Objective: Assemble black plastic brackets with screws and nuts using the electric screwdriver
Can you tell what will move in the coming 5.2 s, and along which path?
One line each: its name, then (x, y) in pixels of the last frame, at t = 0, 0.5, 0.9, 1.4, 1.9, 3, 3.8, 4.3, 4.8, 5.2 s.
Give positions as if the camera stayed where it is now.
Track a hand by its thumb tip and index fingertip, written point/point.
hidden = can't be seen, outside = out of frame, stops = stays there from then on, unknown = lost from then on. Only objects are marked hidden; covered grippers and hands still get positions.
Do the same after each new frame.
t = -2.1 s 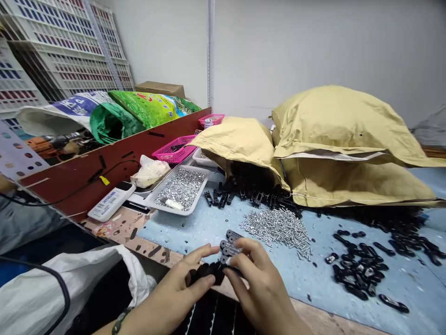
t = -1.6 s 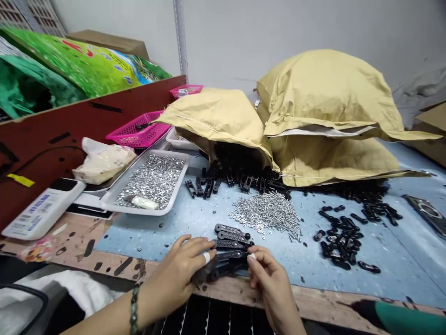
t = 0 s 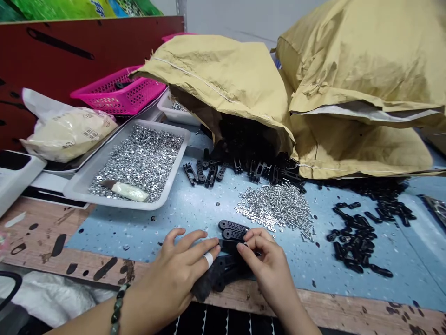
bunch of black plastic brackets: (223, 265) (224, 262) (235, 254) (233, 253) (235, 252) (230, 246) (231, 249) (240, 250) (248, 250) (242, 249)
left hand: (186, 267)/(222, 250) (202, 260)/(231, 246) (202, 252)/(227, 237) (208, 258)/(236, 240) (213, 253)/(239, 237) (221, 253)/(240, 241) (208, 243)/(231, 228) (216, 247)/(241, 232) (232, 260)/(252, 242) (233, 267)/(246, 223)
right hand: (242, 241)/(248, 258) (239, 240)/(249, 253) (251, 243)/(251, 255) (247, 230)/(249, 244) (248, 230)/(252, 244) (239, 254)/(237, 250) (242, 218)/(244, 230) (272, 234)/(270, 229) (269, 249)/(258, 243) (257, 251)/(248, 238)

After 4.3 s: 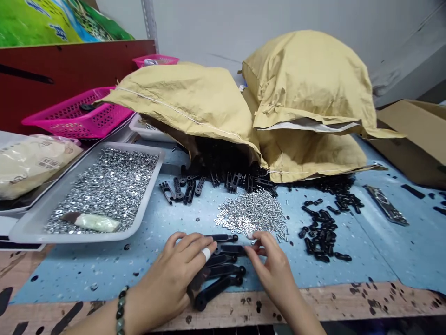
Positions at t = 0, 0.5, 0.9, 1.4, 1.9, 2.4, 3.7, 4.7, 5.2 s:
bunch of black plastic brackets: (220, 265) (228, 264) (222, 263) (226, 266) (216, 292) (202, 289) (211, 270) stops
left hand: (196, 267)/(219, 247) (213, 278)/(230, 255) (215, 284)/(224, 236) (218, 279)/(229, 244) (211, 250)/(225, 277) (198, 293)/(225, 275) outside/(226, 293) (175, 328)/(208, 287) (182, 328)/(211, 284)
right hand: (248, 243)/(247, 239) (247, 258)/(236, 255) (236, 263)/(226, 252) (247, 264)/(237, 240) (234, 243)/(225, 250) (214, 277)/(204, 253) (233, 271)/(237, 262) (221, 264)/(219, 268) (222, 267)/(226, 256)

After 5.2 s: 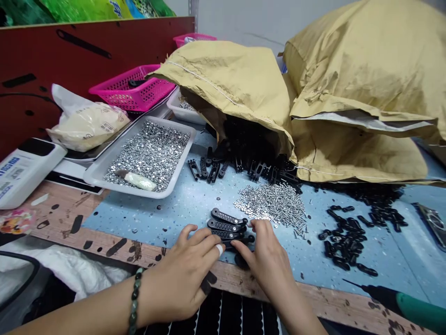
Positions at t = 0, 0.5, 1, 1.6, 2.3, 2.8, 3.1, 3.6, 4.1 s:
bunch of black plastic brackets: (227, 238) (224, 233) (220, 232) (228, 231) (221, 234) (222, 234) (230, 239) (238, 235) (241, 246)
left hand: (200, 278)/(228, 252) (192, 257)/(215, 236) (187, 260)/(216, 242) (200, 262)/(217, 245) (201, 248)/(217, 230) (203, 248)/(220, 228) (212, 259)/(222, 225) (221, 249)/(229, 228) (229, 258)/(230, 223)
right hand: (238, 242)/(243, 233) (231, 239)/(226, 239) (224, 231)/(220, 234) (211, 265)/(197, 264) (227, 222)/(224, 227) (231, 223)/(235, 215) (262, 257)/(262, 241) (230, 264)/(230, 238) (288, 309)/(296, 291)

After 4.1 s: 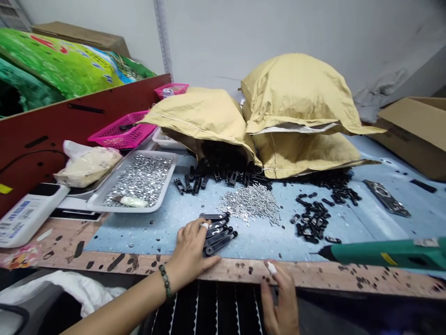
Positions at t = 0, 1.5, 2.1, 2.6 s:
bunch of black plastic brackets: (217, 234) (219, 232) (208, 231) (207, 231)
left hand: (213, 252)/(210, 221) (249, 276)/(265, 283) (197, 232)/(206, 217) (197, 231)/(207, 216)
right hand: (264, 280)/(265, 261) (262, 280)/(256, 286) (213, 210)/(212, 212) (213, 211)/(212, 213)

